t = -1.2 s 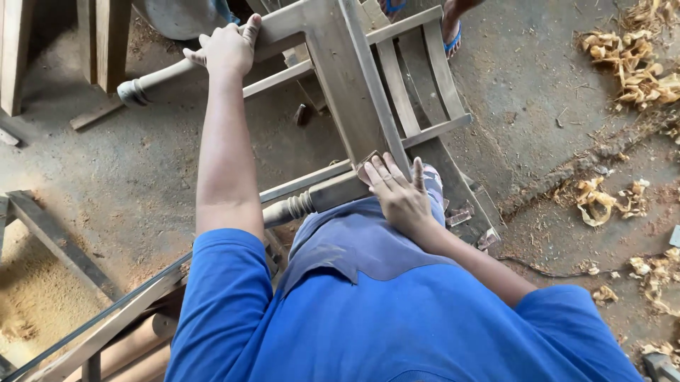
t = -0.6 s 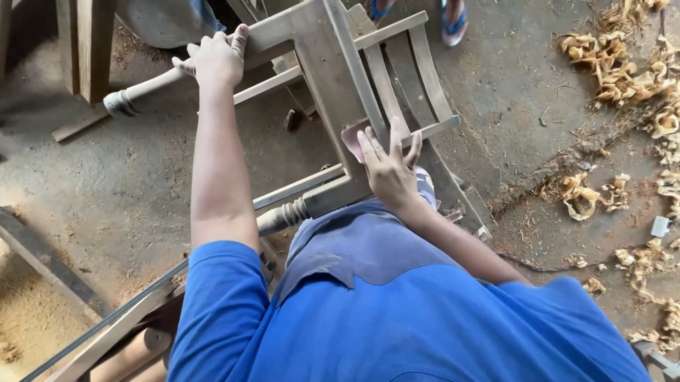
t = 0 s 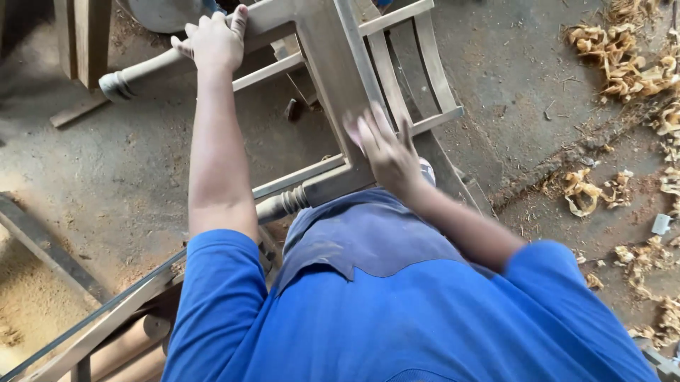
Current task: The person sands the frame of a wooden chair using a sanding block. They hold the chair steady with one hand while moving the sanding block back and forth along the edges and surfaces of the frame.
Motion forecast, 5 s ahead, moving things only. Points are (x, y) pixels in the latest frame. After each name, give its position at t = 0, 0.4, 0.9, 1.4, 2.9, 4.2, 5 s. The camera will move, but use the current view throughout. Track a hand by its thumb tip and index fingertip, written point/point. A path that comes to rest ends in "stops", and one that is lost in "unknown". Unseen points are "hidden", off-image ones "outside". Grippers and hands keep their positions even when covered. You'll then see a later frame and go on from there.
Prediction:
pinkish sanding block: (356, 128) (311, 19) (342, 104) (355, 139) outside (360, 98) (344, 67)
left hand: (243, 3)/(226, 22) (241, 4)/(228, 24) (242, 5)/(229, 31) (243, 5)/(230, 29) (239, 2)/(225, 25) (196, 4)/(182, 18) (198, 21)/(194, 36)
right hand: (372, 136)/(358, 113) (343, 46)/(319, 6) (343, 104)/(342, 79) (359, 143)/(354, 116) (326, 25)/outside (367, 111)/(363, 84) (352, 79)/(341, 47)

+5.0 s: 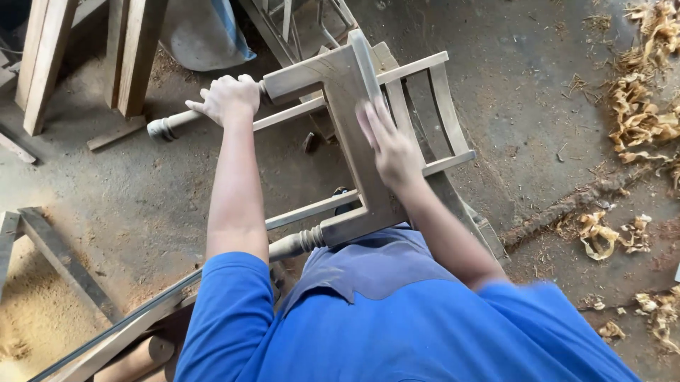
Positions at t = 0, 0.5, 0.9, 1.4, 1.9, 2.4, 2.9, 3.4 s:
pinkish sanding block: (368, 122) (396, 195) (338, 37) (425, 210) (363, 98) (392, 173) (411, 199) (380, 131)
left hand: (238, 76)/(232, 87) (237, 74)/(231, 86) (236, 72)/(229, 83) (237, 73)/(233, 85) (236, 69)/(229, 82) (237, 68)/(233, 82) (245, 72)/(236, 81) (257, 81)/(238, 73)
right hand: (375, 132)/(366, 105) (409, 207)/(394, 181) (358, 63)/(339, 27) (420, 239)/(423, 211) (381, 125)/(366, 91) (401, 190)/(394, 165) (410, 214)/(412, 193) (389, 153)/(381, 122)

